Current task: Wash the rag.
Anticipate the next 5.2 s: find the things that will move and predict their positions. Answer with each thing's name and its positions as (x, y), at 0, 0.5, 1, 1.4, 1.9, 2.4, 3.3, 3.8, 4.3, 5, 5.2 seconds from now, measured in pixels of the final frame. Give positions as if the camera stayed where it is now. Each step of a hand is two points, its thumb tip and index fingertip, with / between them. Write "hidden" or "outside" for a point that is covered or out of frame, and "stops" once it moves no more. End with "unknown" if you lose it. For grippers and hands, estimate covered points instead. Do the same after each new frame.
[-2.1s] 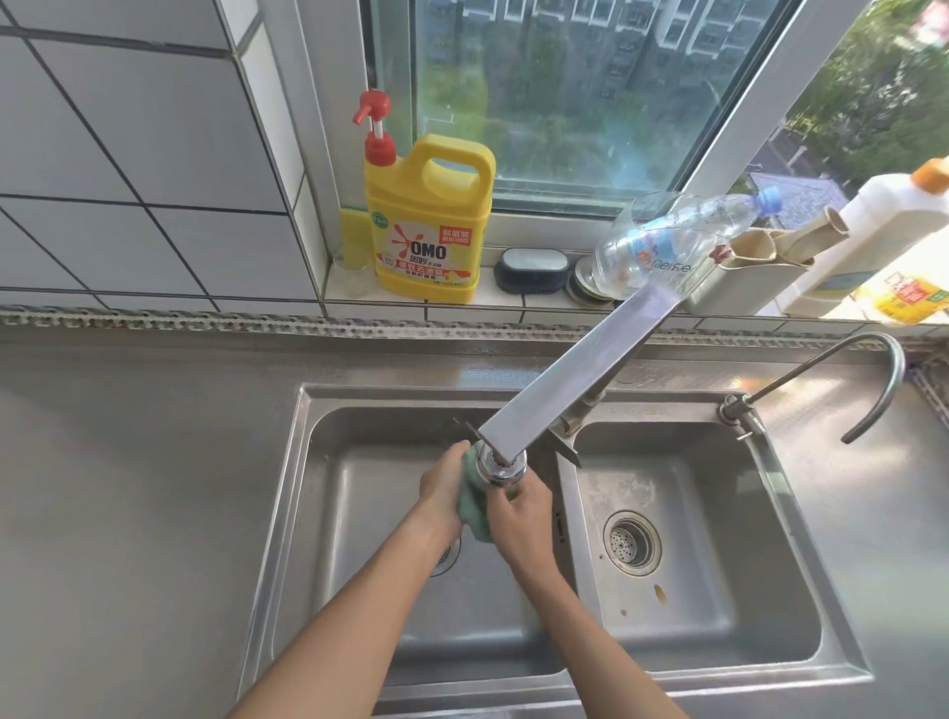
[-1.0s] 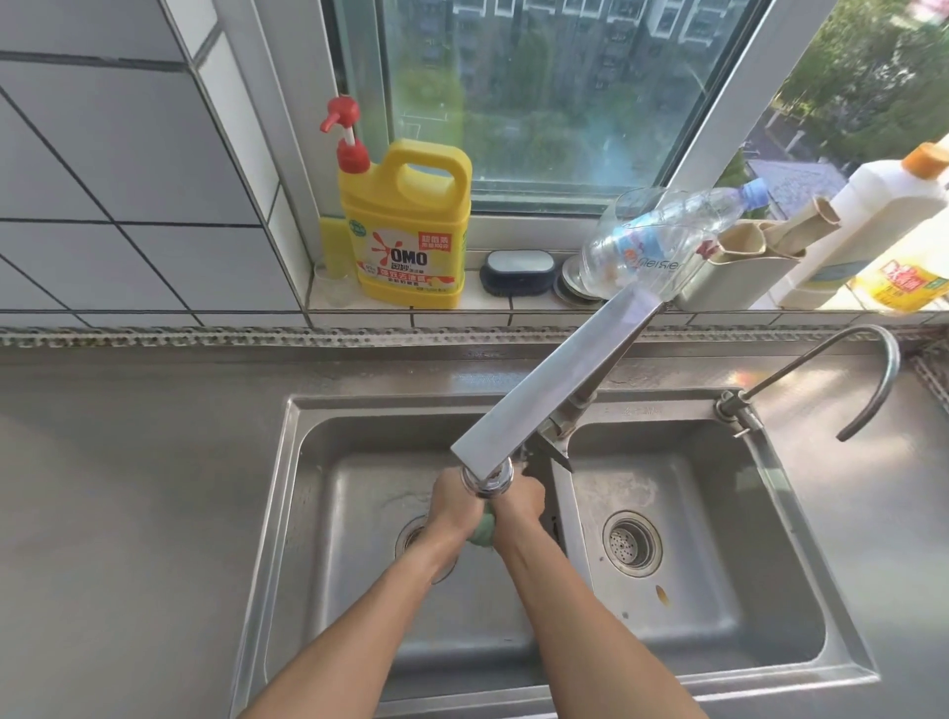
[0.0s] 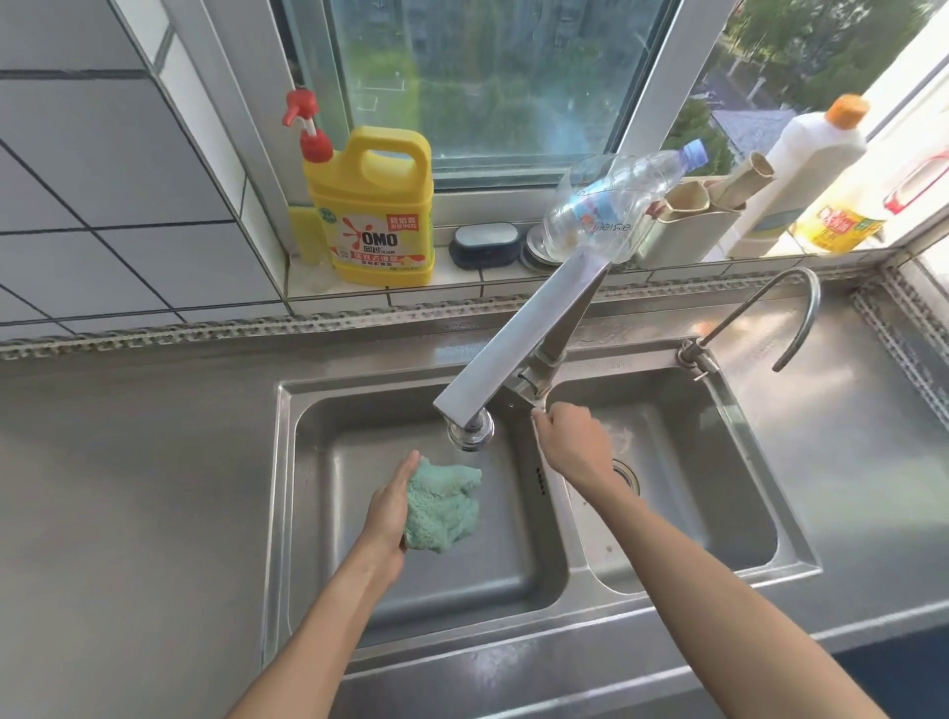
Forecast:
green and pink rag: (440, 504) (430, 514) (416, 528) (411, 529) (382, 518) (355, 514) (376, 459) (396, 501) (393, 487) (302, 537) (320, 509)
left hand: (420, 454)/(445, 475) (410, 459)/(432, 472) (430, 510)/(418, 499) (421, 551)/(408, 506) (363, 474)/(353, 467) (377, 451)/(395, 463) (394, 448)/(387, 463) (409, 431)/(399, 472) (341, 416)/(395, 442) (277, 364)/(310, 348) (319, 374)/(344, 373)
right hand: (537, 408)/(552, 433) (537, 422)/(555, 451) (456, 474)/(418, 510) (407, 497)/(394, 504) (385, 517)/(361, 500) (321, 572)/(328, 559) (385, 522)/(395, 514) (391, 549)/(400, 545) (358, 507)/(374, 512) (260, 503)/(244, 522) (262, 524)/(309, 525)

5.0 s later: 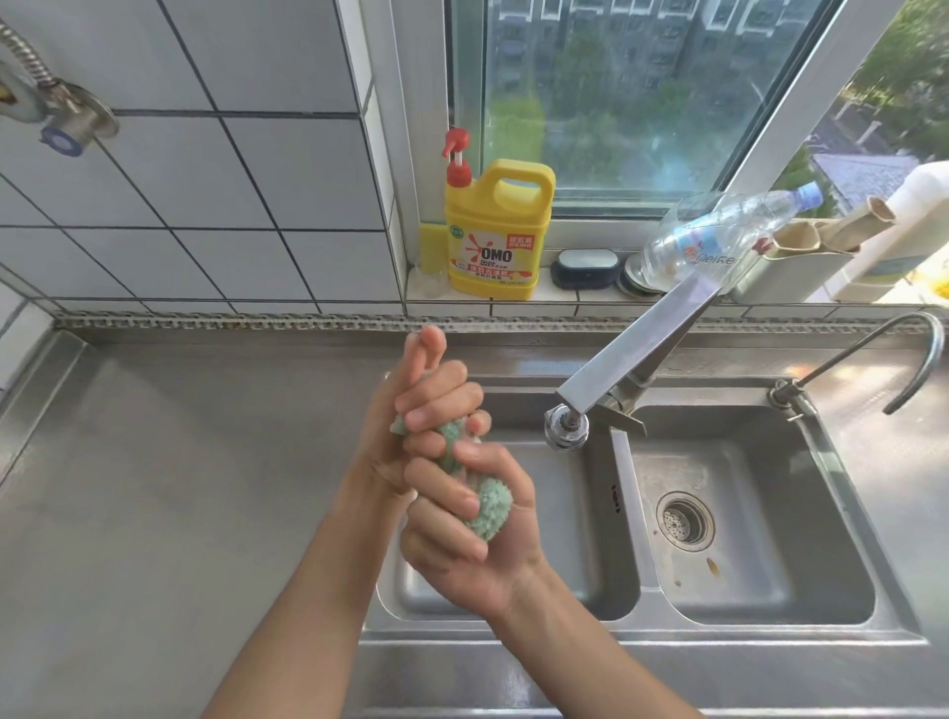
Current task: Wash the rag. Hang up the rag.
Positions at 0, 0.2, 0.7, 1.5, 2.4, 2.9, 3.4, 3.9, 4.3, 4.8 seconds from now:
green and pink rag: (463, 471) (455, 465) hidden hidden (483, 453) (452, 474) (446, 469) (454, 462) (440, 487) (468, 476)
left hand: (452, 337)/(484, 325) (459, 356)/(481, 357) (444, 416)/(465, 418) (434, 438)/(450, 454) (444, 406)/(463, 421) (435, 446)/(450, 440) (425, 439)/(442, 435) (455, 518)/(443, 456) (440, 463)/(442, 459) (467, 466)/(470, 435)
right hand: (435, 440)/(423, 451) (414, 466)/(451, 473) (452, 481)/(448, 485) (464, 493)/(460, 480) (465, 470)/(487, 461) (477, 479)/(447, 488) (467, 488)/(485, 519) (484, 460)/(444, 476) (512, 453)/(501, 484) (479, 483)/(466, 457)

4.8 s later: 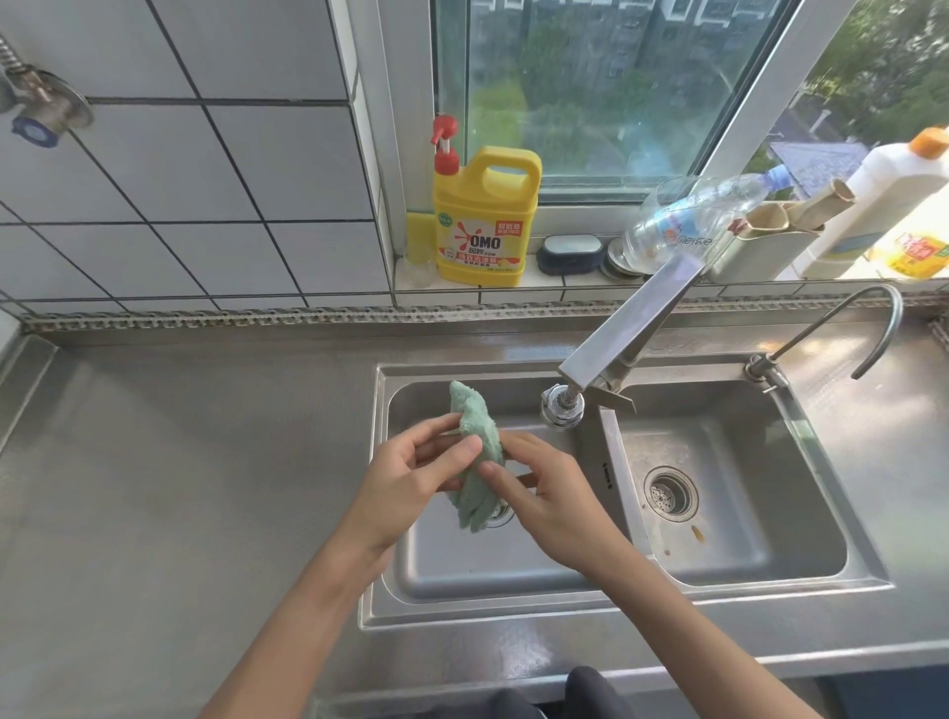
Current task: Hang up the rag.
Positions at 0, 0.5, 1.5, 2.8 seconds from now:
green and pink rag: (476, 455) (477, 471) (554, 418) (644, 327)
left hand: (476, 444)/(475, 416) (456, 435)/(487, 425) (479, 347)/(482, 335) (623, 318)/(599, 312)
right hand: (487, 462)/(472, 438) (489, 450)/(478, 452) (657, 377)/(656, 405) (674, 271)/(683, 288)

